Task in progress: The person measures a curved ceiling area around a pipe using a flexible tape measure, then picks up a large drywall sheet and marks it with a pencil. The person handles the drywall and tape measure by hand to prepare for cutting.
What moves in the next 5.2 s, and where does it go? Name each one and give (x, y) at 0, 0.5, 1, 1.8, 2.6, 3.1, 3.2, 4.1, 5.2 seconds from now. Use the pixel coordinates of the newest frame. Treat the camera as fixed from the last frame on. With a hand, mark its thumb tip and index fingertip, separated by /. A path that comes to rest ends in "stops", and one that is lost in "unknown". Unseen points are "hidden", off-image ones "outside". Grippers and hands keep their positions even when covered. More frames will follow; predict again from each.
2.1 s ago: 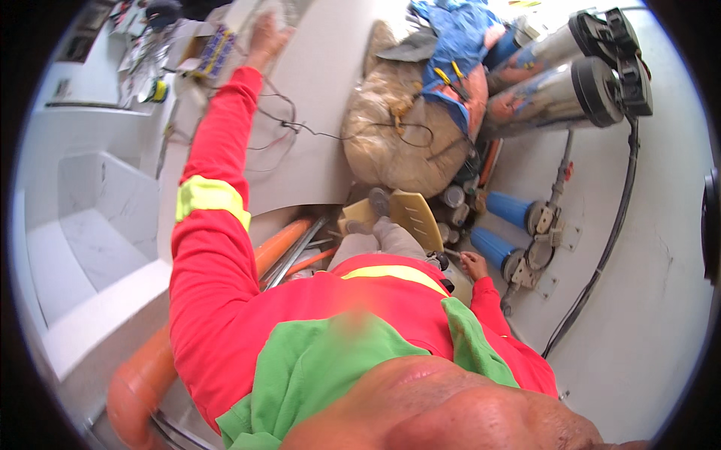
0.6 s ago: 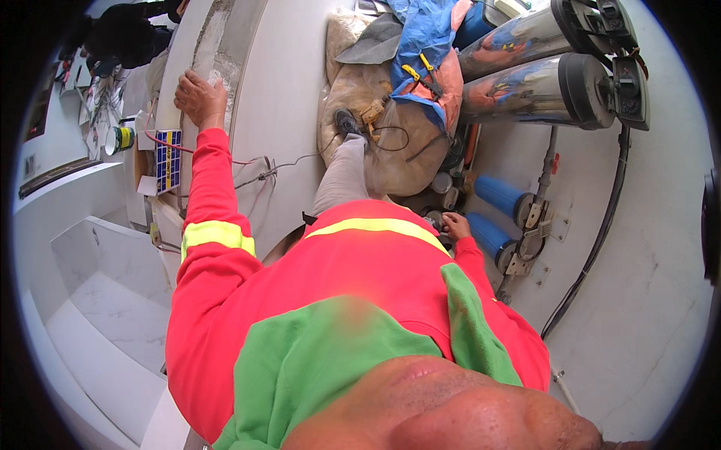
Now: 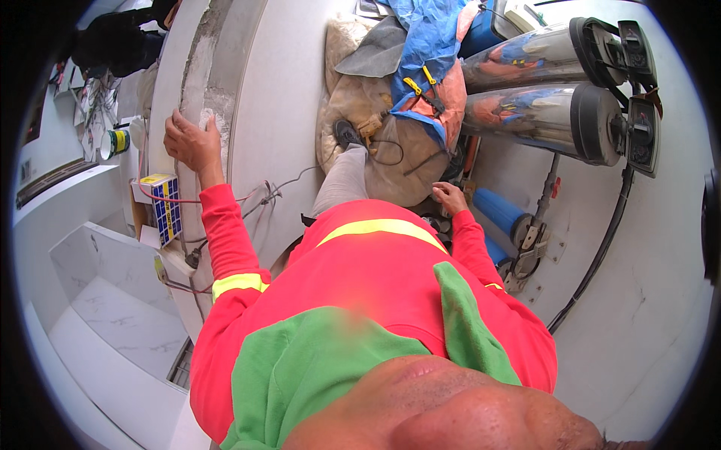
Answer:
left hand: (210, 116)/(175, 109) (220, 55)/(169, 60) (227, 60)/(173, 60) (222, 60)/(166, 61) outside outside outside outside unknown
right hand: (434, 188)/(433, 184) (457, 79)/(456, 72) unknown

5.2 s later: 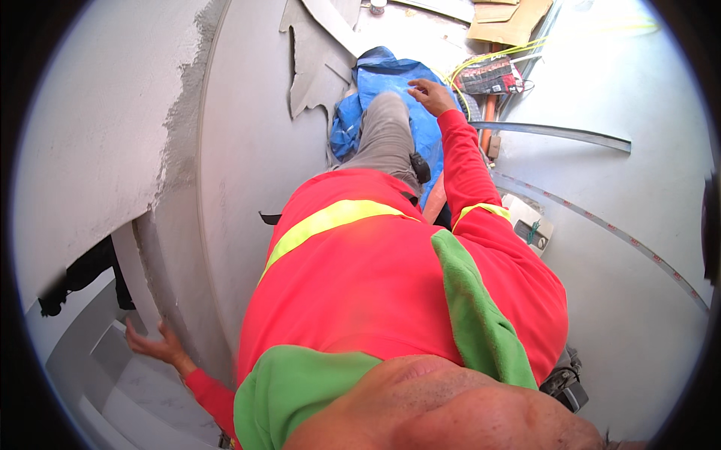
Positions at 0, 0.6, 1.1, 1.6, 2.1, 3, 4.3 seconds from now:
long narrow drywall strip: (331, 25) (331, 25) (331, 25) (331, 25) (326, 1) (358, 36) (322, 75)
left hand: (160, 315)/(129, 315) (309, 42)/(310, 15) (317, 92)/(309, 87) (344, 44)/(335, 48) (318, 4)/outside (347, 54)/(344, 57) (294, 98)/(290, 98)
right hand: (409, 91)/(410, 83) (493, 112)/(492, 108) (633, 78)/(644, 75) unknown

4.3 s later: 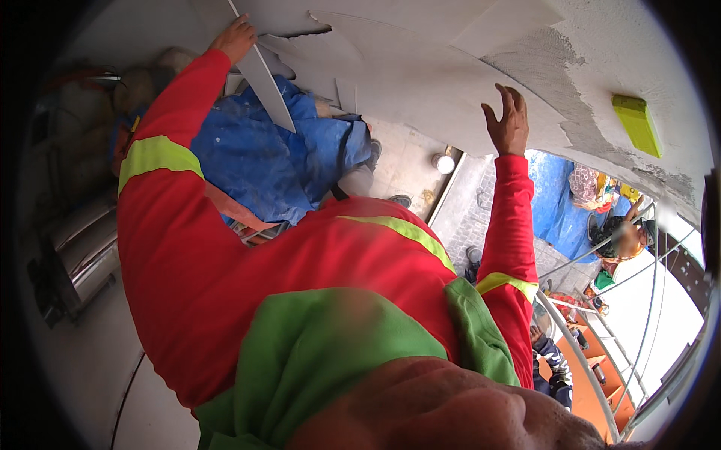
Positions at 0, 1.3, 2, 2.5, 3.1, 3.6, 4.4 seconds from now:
large broken drywall sheet: (428, 73) (397, 109) (423, 106) (452, 116) (497, 227) (467, 251) (419, 284)
long narrow drywall strip: (257, 70) (240, 51) stops
left hand: (241, 42)/(247, 38) (342, 93)/(350, 106) (365, 64)/(375, 70) (417, 73)/(428, 85) (465, 219)/(464, 206) (447, 245)/(445, 237) (408, 308)/(407, 309)
right hand: (485, 108)/(496, 88) (470, 144)/(475, 140) (497, 133)/(499, 128) (562, 180)/(565, 176) (575, 305)/(581, 305) (517, 315)/(521, 313) (454, 352)/(457, 348)

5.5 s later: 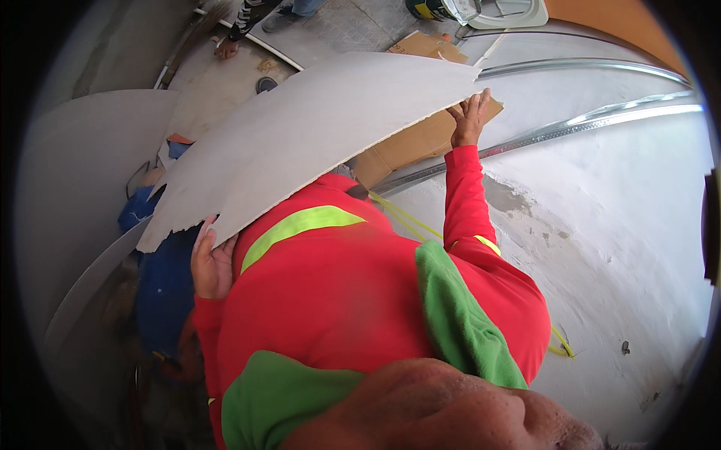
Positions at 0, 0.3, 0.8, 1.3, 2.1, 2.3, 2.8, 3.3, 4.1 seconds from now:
large broken drywall sheet: (315, 129) (312, 130) (322, 125) (335, 119) (373, 56) (384, 25) outside outside outside
left hand: (208, 230)/(214, 213) (206, 230)/(213, 213) (205, 231)/(210, 218) (200, 222)/(207, 209) (245, 184)/(257, 166) (270, 189)/(293, 185) (347, 154)/(345, 160) unknown
right hand: (470, 96)/(487, 89) (468, 66)/(478, 56) (436, 64)/(448, 63) (470, 61)/(483, 63) outside unknown

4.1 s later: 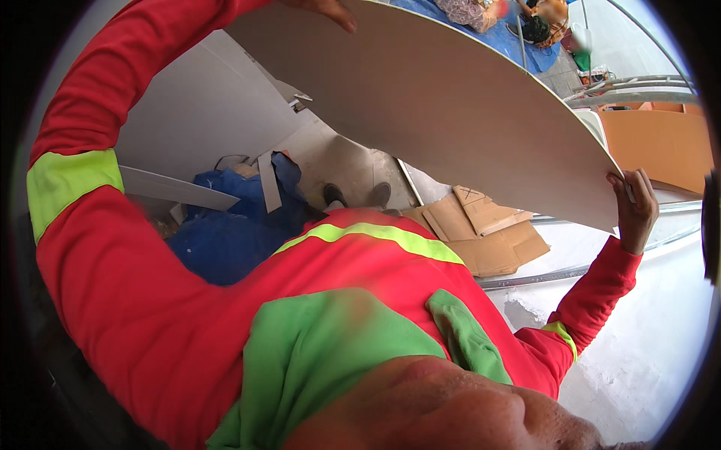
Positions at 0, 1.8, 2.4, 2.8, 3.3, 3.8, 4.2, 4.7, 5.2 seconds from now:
large broken drywall sheet: (434, 101) (316, 55) (306, 57) (304, 63) stops
tape measure with green blade: hidden (431, 171) (435, 156) (438, 145) (316, 164) (313, 200) (288, 215) (299, 238) (287, 234)
left hand: (353, 30)/(348, 18) (221, 27)/(205, 22) (267, 65)/(245, 46) (354, 173)/(348, 171) (323, 152)/(329, 144) (330, 193)/(315, 182) (310, 193)/(300, 186) (305, 237)/(307, 238) (282, 219)/(290, 220)
right hand: (612, 174)/(623, 175) (428, 82)/(427, 72) (431, 159)/(424, 172) (429, 148)/(425, 148) (334, 143)/(329, 142) (328, 185)/(329, 181) (317, 155)/(329, 151) (400, 14)/outside (628, 406)/(627, 441)

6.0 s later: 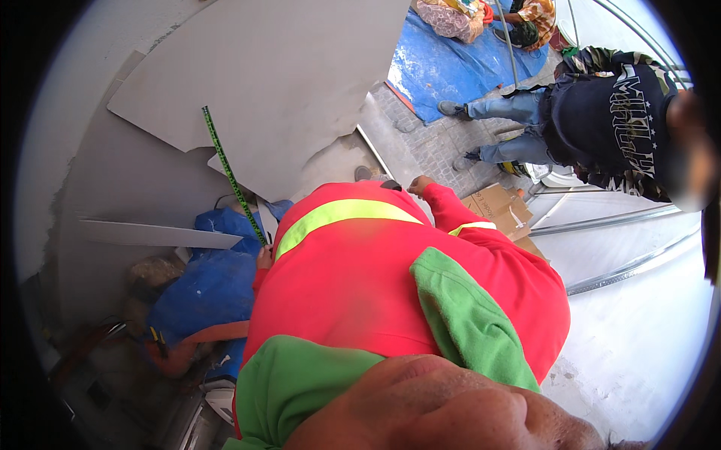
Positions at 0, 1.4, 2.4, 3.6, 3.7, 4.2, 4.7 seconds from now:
tape measure with green blade: (267, 254) (292, 259) (300, 234) (318, 191) (320, 185) (396, 159) (400, 200)
yellow pencil: hidden (404, 150) hidden (313, 166) (314, 163) (390, 147) (395, 191)
left hand: (268, 241)/(274, 241) (297, 259)/(298, 265) (304, 229)/(304, 232) (309, 180)/(301, 174) (314, 175)/(303, 174) (361, 181)/(363, 174) (373, 204)/(374, 199)
right hand: (407, 191)/(411, 191) (403, 155)/(398, 148) (364, 128)/(362, 129) (321, 193)/(317, 180) (321, 194)/(319, 177) (391, 163)/(388, 155) (401, 199)/(393, 199)

